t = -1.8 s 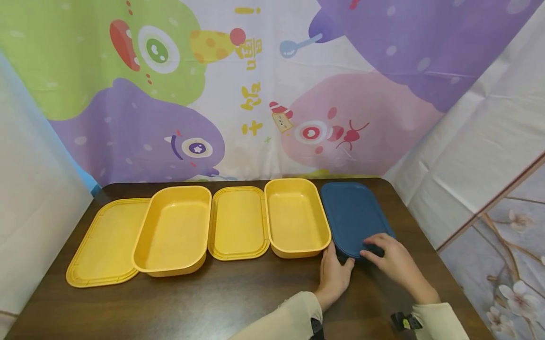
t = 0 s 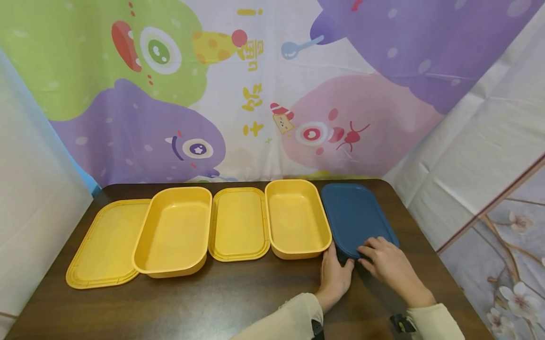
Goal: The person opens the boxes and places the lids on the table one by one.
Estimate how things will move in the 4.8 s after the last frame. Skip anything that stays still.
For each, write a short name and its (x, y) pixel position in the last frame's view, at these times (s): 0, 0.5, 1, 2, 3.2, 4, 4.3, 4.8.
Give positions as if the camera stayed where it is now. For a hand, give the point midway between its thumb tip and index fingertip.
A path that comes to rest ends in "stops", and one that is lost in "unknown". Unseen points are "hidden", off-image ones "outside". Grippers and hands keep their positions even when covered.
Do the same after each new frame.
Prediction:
dark blue box lid: (359, 219) (359, 219) (360, 216) (366, 205) (382, 195) (396, 200) (402, 200) (408, 203)
right hand: (351, 251) (350, 249) (355, 242) (370, 227) (394, 222) (413, 221) (422, 221) (426, 223)

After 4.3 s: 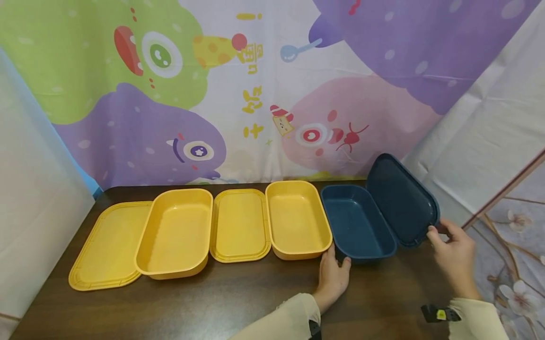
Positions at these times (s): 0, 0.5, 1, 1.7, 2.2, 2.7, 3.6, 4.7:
dark blue box lid: (402, 199) (407, 203) (410, 207) (408, 213) (409, 217) (406, 218) (402, 220) (400, 220)
right hand: (422, 220) (426, 222) (429, 226) (426, 232) (427, 239) (421, 246) (417, 248) (415, 249)

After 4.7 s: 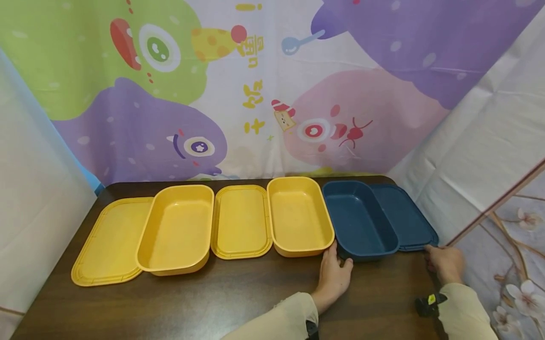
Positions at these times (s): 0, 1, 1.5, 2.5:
left hand: (337, 244) (337, 246) (341, 256) unknown
right hand: (419, 247) (405, 240) (401, 235) unknown

